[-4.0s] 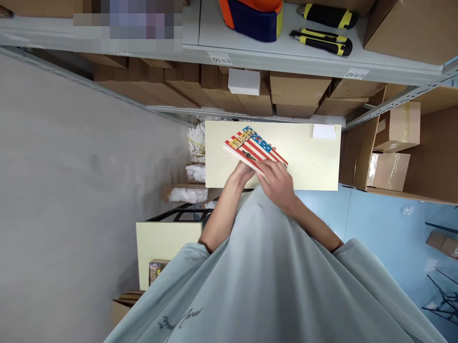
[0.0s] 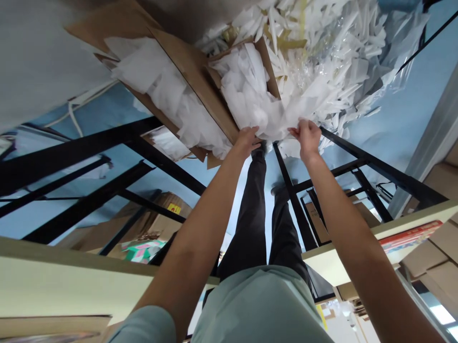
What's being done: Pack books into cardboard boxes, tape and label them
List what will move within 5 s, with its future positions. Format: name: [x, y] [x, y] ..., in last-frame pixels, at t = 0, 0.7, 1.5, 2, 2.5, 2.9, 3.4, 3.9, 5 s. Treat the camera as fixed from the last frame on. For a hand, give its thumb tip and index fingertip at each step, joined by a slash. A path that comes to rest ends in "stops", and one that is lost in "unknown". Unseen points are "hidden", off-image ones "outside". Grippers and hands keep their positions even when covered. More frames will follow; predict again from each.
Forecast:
translucent white wrapping sheet: [276, 119] [314, 134] [373, 171] [423, 261] [366, 261] [365, 263] [353, 254] [358, 260] [370, 274]
left hand: [263, 123]/[256, 128] [288, 131]/[286, 127] [285, 152]/[280, 141] [388, 215]/[360, 189] [374, 248]/[361, 252] [376, 257]/[374, 240] [353, 259]/[360, 240] [357, 263]/[362, 240] [358, 267]/[358, 241]
right hand: [291, 117]/[294, 122] [353, 139]/[347, 154] [453, 231]/[412, 210] outside/[435, 286] [365, 270]/[355, 275] [363, 271]/[357, 265] [349, 261]/[353, 249] [361, 265]/[355, 261] [367, 275]/[360, 265]

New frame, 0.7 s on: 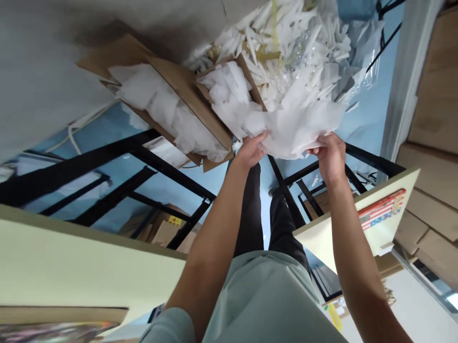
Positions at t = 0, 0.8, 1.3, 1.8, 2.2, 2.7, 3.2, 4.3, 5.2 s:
translucent white wrapping sheet: [290, 129] [337, 152] [388, 221] [358, 241] [358, 244] [348, 239] [353, 244] [363, 253] [358, 251]
left hand: [269, 129]/[268, 126] [266, 145]/[261, 137] [353, 186]/[333, 170] [361, 226]/[349, 231] [366, 235]/[361, 220] [348, 243]/[353, 224] [351, 245]/[354, 224] [352, 248]/[349, 224] [355, 248]/[354, 222]
right hand: [318, 127]/[318, 141] [401, 190]/[374, 180] [430, 257]/[402, 241] [360, 251]/[352, 258] [360, 254]/[354, 250] [346, 245]/[349, 235] [358, 249]/[352, 246] [362, 255]/[354, 247] [349, 246]/[353, 237]

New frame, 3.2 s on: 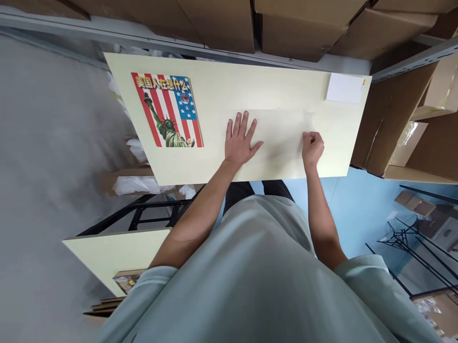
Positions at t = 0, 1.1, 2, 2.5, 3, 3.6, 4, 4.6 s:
book with American flag cover: [169, 111] [169, 111] [169, 111] [173, 111] [173, 109] [248, 138] [247, 138] [243, 137]
translucent white wrapping sheet: [276, 136] [255, 139] [266, 140] [273, 139] [273, 139] [273, 139] [279, 140] [265, 131]
left hand: [265, 141]/[256, 119] [252, 146]/[238, 128] [258, 142]/[245, 119] [169, 133]/[150, 126] [155, 144]/[167, 142] [234, 150]/[232, 142] [239, 151]/[233, 139] [257, 145]/[256, 144]
right hand: [307, 130]/[307, 135] [272, 139]/[268, 140] [292, 141]/[299, 126] [190, 151]/[189, 135] [205, 129]/[211, 118] [261, 142]/[262, 143] [304, 142]/[312, 142] [254, 148]/[252, 148]

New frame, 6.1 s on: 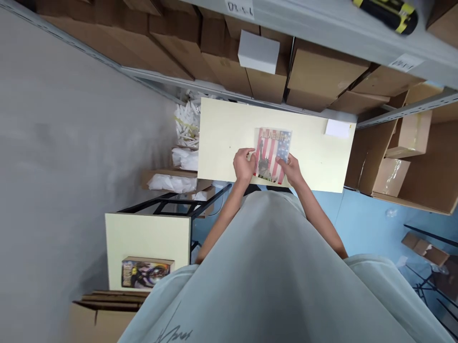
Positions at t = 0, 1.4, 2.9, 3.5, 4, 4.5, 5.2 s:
book with American flag cover: [272, 155] [195, 114] [214, 122] stops
translucent white wrapping sheet: [273, 152] [176, 106] [183, 118] stops
brown cardboard box: [100, 324] [100, 324] [100, 324] [100, 324] [131, 323] [78, 291] [220, 160]
left hand: [253, 155]/[255, 151] [206, 134]/[212, 123] [135, 290]/[136, 286] outside outside outside [135, 300]/[147, 263]
right hand: [276, 156]/[278, 157] [205, 116]/[207, 124] [131, 290]/[141, 270] [156, 332]/[157, 328] outside outside/[116, 327] [289, 193]/[300, 164]

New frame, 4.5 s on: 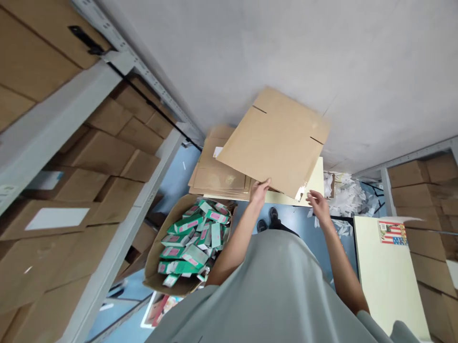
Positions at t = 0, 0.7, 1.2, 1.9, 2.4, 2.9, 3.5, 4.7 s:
brown cardboard box: [276, 143] [385, 242] [407, 295] [418, 316] [429, 312] [415, 294] [416, 301] [408, 295]
left hand: [272, 178]/[266, 178] [379, 234]/[369, 224] [423, 267]/[417, 255] outside outside outside outside outside
right hand: [308, 193]/[308, 192] [447, 334]/[452, 333] outside outside outside outside outside outside

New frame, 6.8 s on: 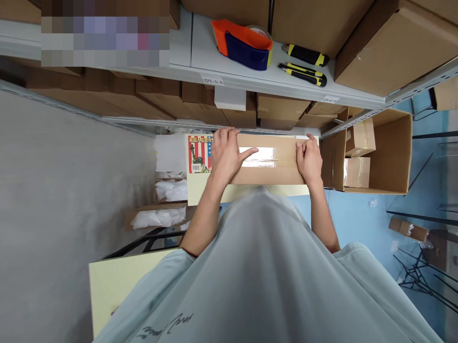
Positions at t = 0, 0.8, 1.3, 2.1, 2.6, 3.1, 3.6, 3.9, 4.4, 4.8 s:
orange and blue tape dispenser: [243, 45] [243, 45] [243, 45] [233, 45] [248, 140] [245, 162] [244, 181] [240, 195] [276, 164] [267, 158]
left hand: [259, 146]/[243, 132] [259, 146]/[243, 132] [255, 144]/[240, 124] [238, 111]/[235, 90] [240, 177]/[240, 172] [158, 199]/[178, 157] [205, 191]/[196, 188] [188, 206]/[193, 208] [193, 162]/[199, 167] [207, 156]/[206, 161]
right hand: [298, 142]/[299, 150] [298, 142]/[299, 150] [297, 140]/[297, 143] [246, 74]/[247, 56] [236, 176]/[236, 151] [242, 190]/[247, 176] [262, 196]/[263, 187] [259, 211]/[269, 199] [275, 178]/[297, 174] [268, 167]/[288, 167]

